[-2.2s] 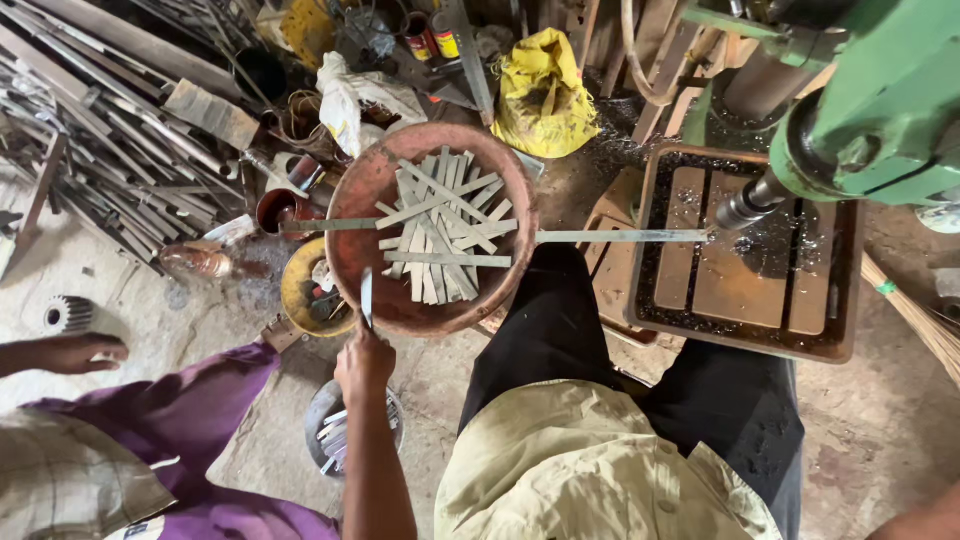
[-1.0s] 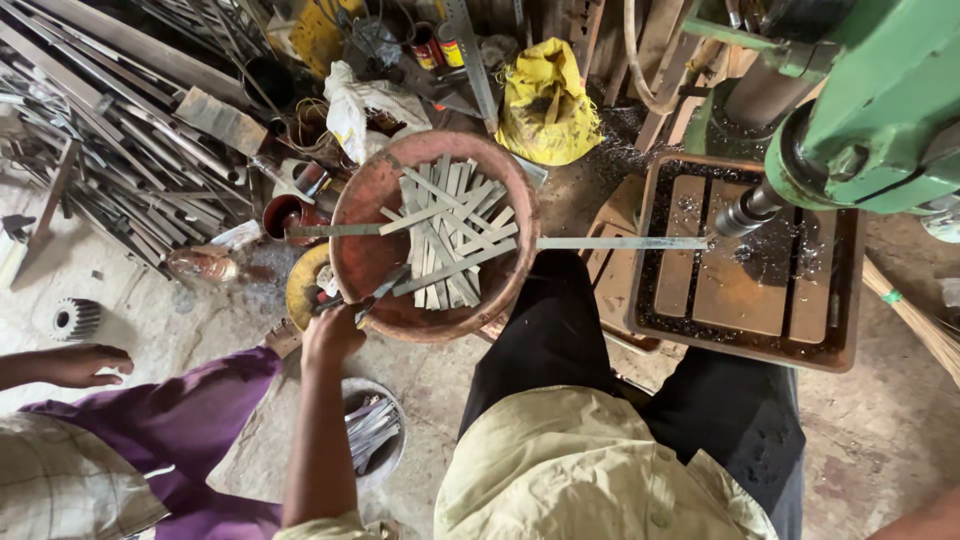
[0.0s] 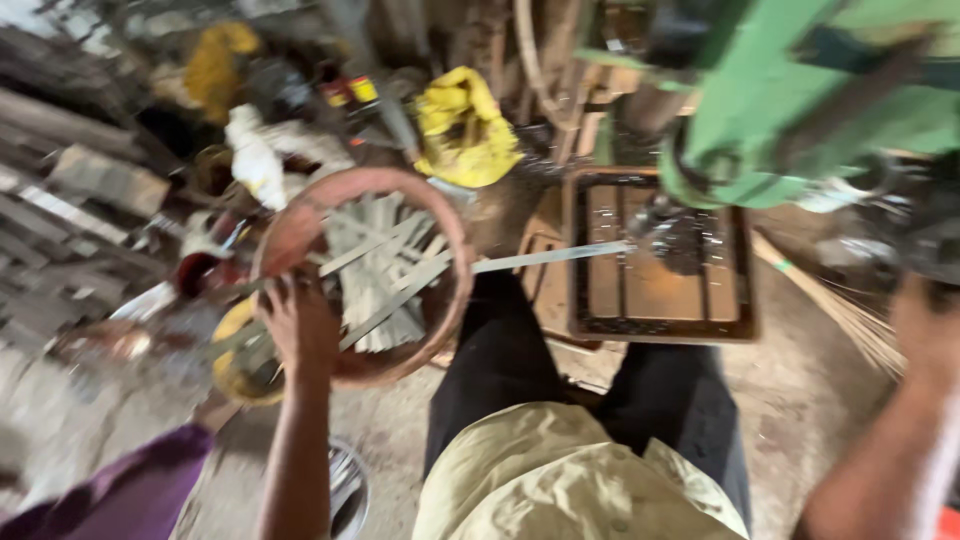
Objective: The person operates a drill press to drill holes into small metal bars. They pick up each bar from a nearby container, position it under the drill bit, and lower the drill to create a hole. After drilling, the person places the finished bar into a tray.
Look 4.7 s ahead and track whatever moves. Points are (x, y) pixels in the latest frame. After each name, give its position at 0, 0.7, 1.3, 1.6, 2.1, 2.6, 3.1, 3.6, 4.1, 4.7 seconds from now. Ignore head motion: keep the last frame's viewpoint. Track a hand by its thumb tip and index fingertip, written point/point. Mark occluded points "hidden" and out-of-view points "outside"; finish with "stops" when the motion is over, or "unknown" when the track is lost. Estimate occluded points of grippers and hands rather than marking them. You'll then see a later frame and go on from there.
long flat metal bar: (552, 256) (546, 262) (543, 262) (540, 265) (540, 264) (540, 266) (541, 265) (543, 265) (520, 215) (539, 245)
black drill press handwheel: (927, 225) outside outside outside outside outside outside outside outside outside
left hand: (322, 294)/(309, 268) (573, 263)/(558, 250) (563, 259)/(537, 253) (564, 260)/(548, 255) (556, 261)/(529, 259) (557, 259)/(532, 256) (553, 261)/(533, 259) (559, 259)/(540, 261) (532, 224)/(520, 217) (547, 244)/(524, 231)
right hand: (908, 282)/(949, 266) (892, 283)/(951, 248) (881, 257)/(950, 240) (887, 248)/(941, 234) (882, 249)/(946, 229) (884, 246)/(945, 221) (881, 252)/(947, 221) (893, 240)/(954, 216) (950, 295)/outside (941, 288)/outside

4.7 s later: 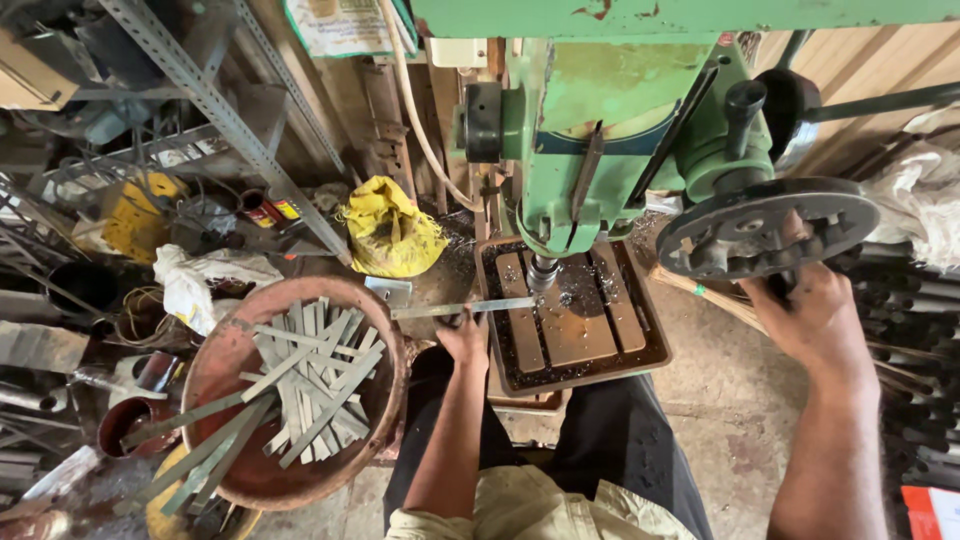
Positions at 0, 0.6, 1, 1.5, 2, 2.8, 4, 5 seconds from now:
black drill press handwheel: (766, 228) (779, 230) (784, 229) (794, 232) (789, 238) (780, 245) (779, 235) (775, 236)
left hand: (470, 305)/(448, 297) (471, 307)/(446, 299) (470, 309)/(448, 302) (470, 308)/(454, 306) (469, 297)/(458, 293) (491, 307)/(463, 309) stops
right hand: (750, 280)/(792, 214) (742, 280)/(762, 264) (739, 275)/(763, 260) (723, 272)/(753, 239) (719, 275)/(752, 244) (707, 266)/(756, 237) (709, 250)/(747, 226) (700, 254)/(742, 224)

